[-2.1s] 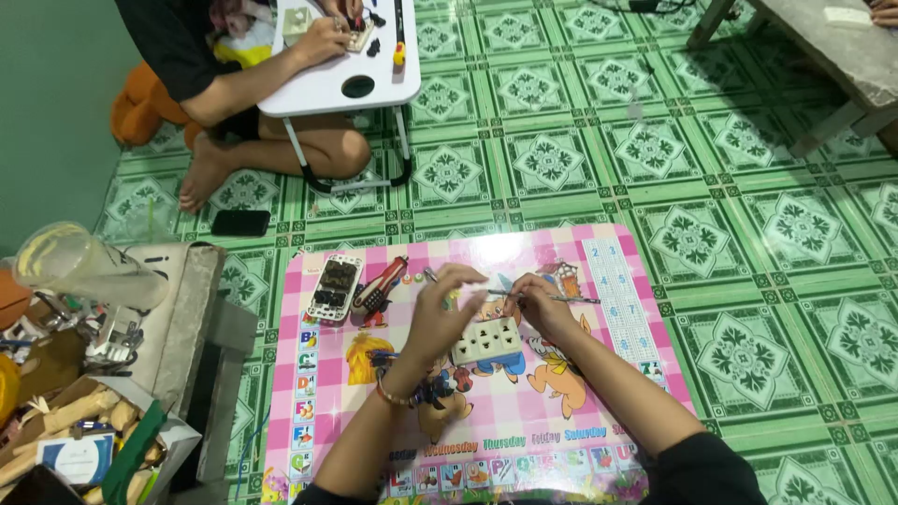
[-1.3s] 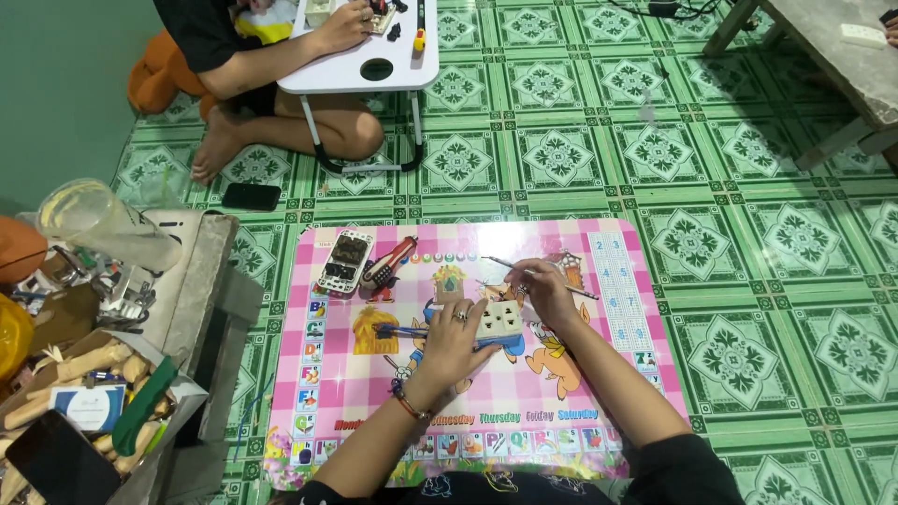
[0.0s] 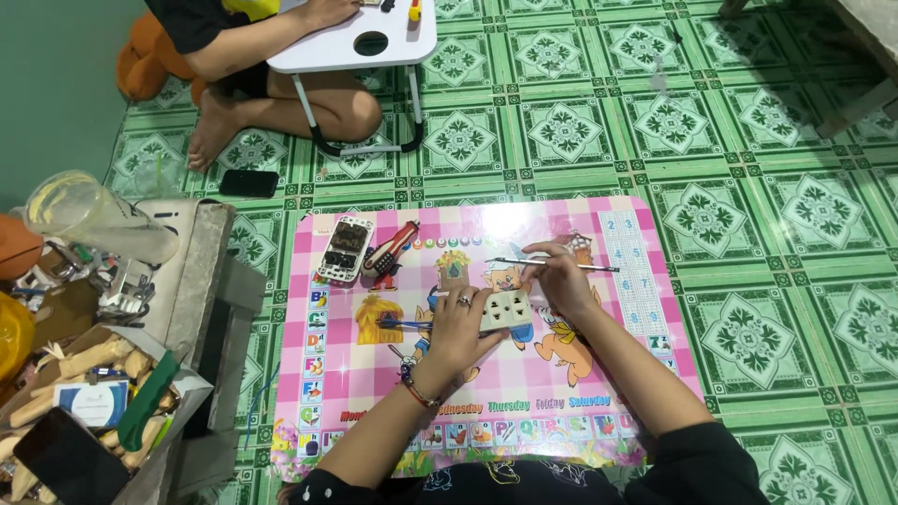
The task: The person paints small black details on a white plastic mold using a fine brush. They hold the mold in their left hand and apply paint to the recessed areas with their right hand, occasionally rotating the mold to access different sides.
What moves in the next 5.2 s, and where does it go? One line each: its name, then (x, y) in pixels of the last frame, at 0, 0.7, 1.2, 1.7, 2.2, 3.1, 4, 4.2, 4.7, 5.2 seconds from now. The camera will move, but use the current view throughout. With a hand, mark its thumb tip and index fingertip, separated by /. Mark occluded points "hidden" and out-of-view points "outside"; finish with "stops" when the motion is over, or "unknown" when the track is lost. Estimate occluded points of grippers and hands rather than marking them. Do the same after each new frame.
white plastic socket cover (mold): (500, 310) (500, 311) (500, 312) (503, 314) (508, 318) (480, 287) (510, 316) (509, 312) (502, 304) (498, 302)
thin metal brush-like tool: (553, 264) (548, 266) (546, 266) (545, 267) (557, 276) (560, 264) (562, 263) (560, 263) (582, 257) (579, 291)
left hand: (503, 336)/(490, 290) (507, 335)/(489, 293) (508, 336)/(491, 294) (516, 338)/(496, 296) (520, 340)/(500, 300) (494, 311)/(479, 285) (516, 339)/(507, 295) (514, 336)/(501, 293) (509, 326)/(494, 283) (509, 323)/(495, 284)
right hand: (548, 262)/(523, 247) (542, 265)/(517, 255) (539, 266)/(514, 256) (536, 266)/(513, 256) (550, 260)/(531, 260) (548, 256)/(531, 250) (542, 257)/(530, 251) (537, 258)/(529, 249) (559, 256)/(543, 261) (558, 293)/(540, 295)

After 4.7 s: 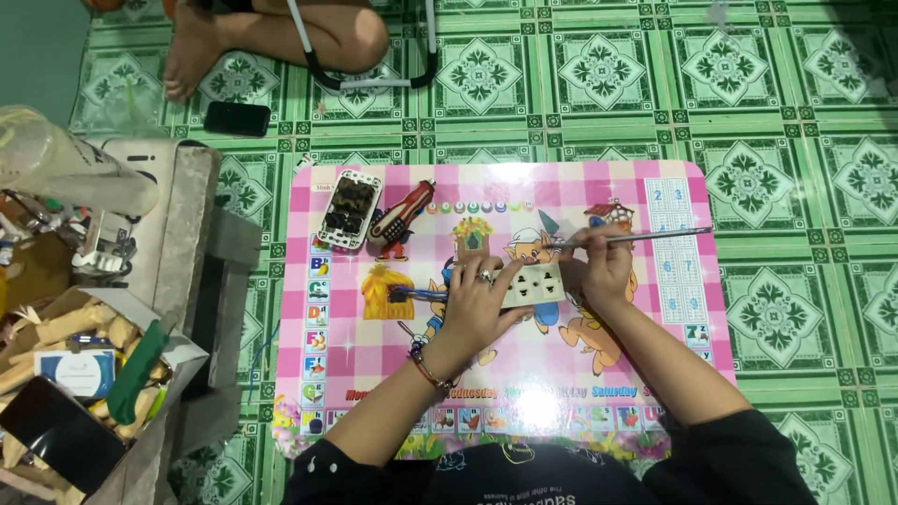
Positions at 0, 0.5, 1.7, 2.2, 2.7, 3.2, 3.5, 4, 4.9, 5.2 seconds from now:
thin metal brush-like tool: (626, 237) (620, 280) (586, 265) (581, 259) (574, 259) (574, 257) (566, 260) (553, 265) (573, 266) (571, 269)
left hand: (533, 310)/(520, 261) (535, 310)/(522, 264) (538, 306)/(533, 280) (537, 307)/(531, 283) (536, 306)/(531, 284) (536, 307)/(533, 284) (537, 307)/(531, 287) stops
right hand: (598, 236)/(577, 237) (596, 280)/(572, 279) (563, 273)/(543, 271) (544, 270)/(544, 273) (546, 268)/(538, 271) (551, 273)/(538, 270) (537, 272)/(537, 271) (532, 276)/(533, 271) (532, 275)/(544, 279) (545, 272)/(534, 270)

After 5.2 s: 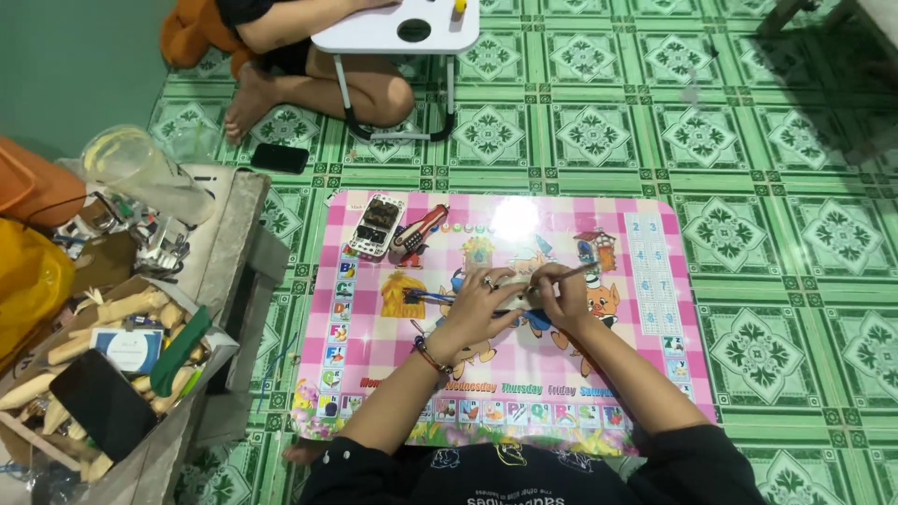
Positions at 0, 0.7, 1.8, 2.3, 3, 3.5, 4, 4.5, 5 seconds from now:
thin metal brush-like tool: (563, 276) (563, 263) (566, 265) (553, 269) (549, 262) (549, 261) hidden hidden hidden
left hand: (520, 311)/(524, 287) (525, 307)/(523, 268) (293, 387)/(316, 393) (404, 382)/(392, 314) (581, 461)/(597, 408) (577, 355)/(579, 318) (558, 280)/(571, 240) (575, 270)/(578, 249) (574, 262)/(585, 253)
right hand: (541, 278)/(531, 277) (536, 272)/(544, 278) (535, 274)/(537, 280) (529, 276)/(529, 285) (527, 277)/(529, 285) (529, 274)/(532, 284) (534, 275)/(535, 282) (525, 267)/(530, 267) (532, 284)/(534, 292)

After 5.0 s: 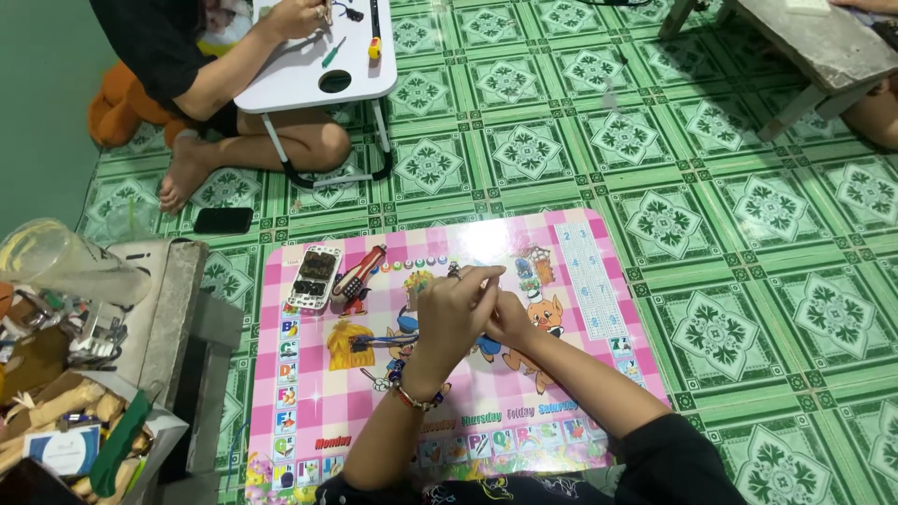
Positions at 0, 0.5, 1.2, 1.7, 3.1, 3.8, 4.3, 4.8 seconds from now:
thin metal brush-like tool: hidden hidden hidden hidden (475, 298) (481, 286) (464, 281) (464, 300)
left hand: (493, 284)/(501, 274) (487, 268)/(494, 247) (479, 288)/(482, 283) (476, 291)/(475, 287) (472, 299)/(484, 293) (478, 296)/(477, 282) (467, 278)/(468, 289) (472, 295)/(473, 306)
right hand: (476, 308)/(479, 315) (473, 305)/(483, 315) (473, 314)/(476, 315) (476, 313)/(484, 314) (486, 308)/(481, 297) (591, 211)/(583, 208) (583, 209)/(581, 211) (591, 218)/(581, 215)

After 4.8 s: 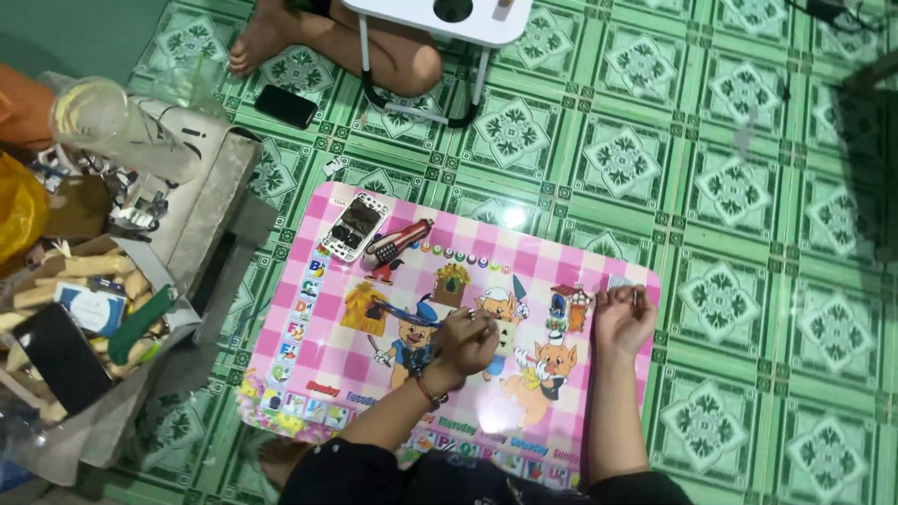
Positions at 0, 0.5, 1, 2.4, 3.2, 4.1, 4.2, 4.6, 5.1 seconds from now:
white plastic socket cover (mold): (500, 335) (500, 335) (500, 335) (500, 335) (500, 335) (500, 335) (500, 335) (481, 355) (482, 356)
thin metal brush-like tool: (484, 328) (505, 315) (505, 320) hidden hidden (499, 346) (510, 338) (532, 348) (511, 359)
left hand: (494, 327)/(491, 338) (501, 343)/(504, 326) (496, 342)/(509, 325) (244, 380)/(260, 387) (267, 369)/(281, 383) (476, 372)/(484, 357) (486, 358)/(494, 345) (480, 363)/(487, 340) (486, 374)/(493, 344)
right hand: (648, 297)/(639, 289) (490, 381)/(517, 334) (481, 361)/(505, 340) (674, 487)/(643, 448) (634, 475)/(638, 454) (476, 358)/(486, 357) (495, 345)/(497, 345) (533, 344)/(528, 345) (495, 360)/(500, 360)

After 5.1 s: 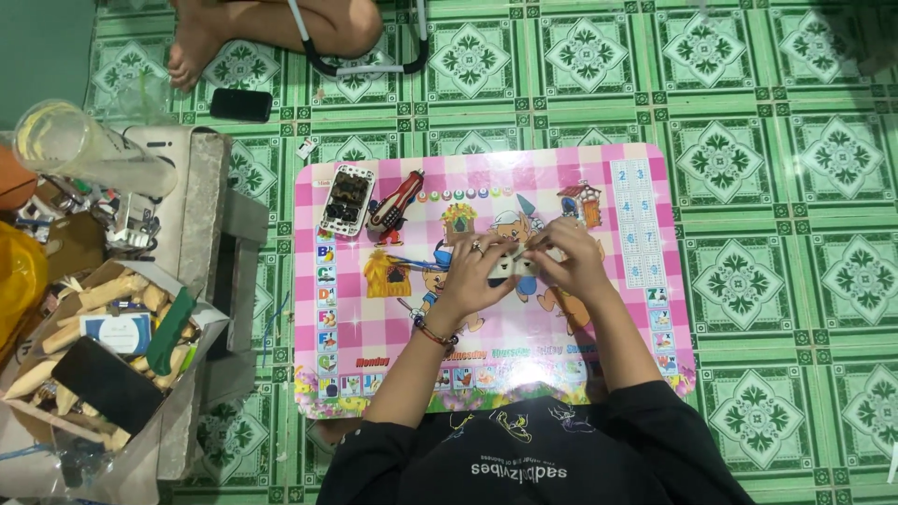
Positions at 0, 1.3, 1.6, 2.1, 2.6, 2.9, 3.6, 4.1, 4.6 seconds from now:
thin metal brush-like tool: (539, 244) (534, 234) (532, 233) (540, 238) (537, 234) (542, 233) (555, 248) (559, 232) (570, 198)
left hand: (518, 277)/(516, 247) (519, 281)/(515, 248) (518, 281)/(515, 248) (518, 279)/(515, 248) (518, 280)/(517, 249) (518, 279)/(518, 250) (520, 281)/(517, 257) (514, 256)/(511, 250) (459, 230)/(458, 214)
right hand: (523, 250)/(528, 249) (521, 245)/(528, 246) (517, 242)/(527, 232) (533, 245)/(539, 232) (529, 246)/(532, 237) (527, 241)/(537, 238) (534, 252)/(543, 242) (560, 219)/(567, 216) (590, 199)/(569, 188)

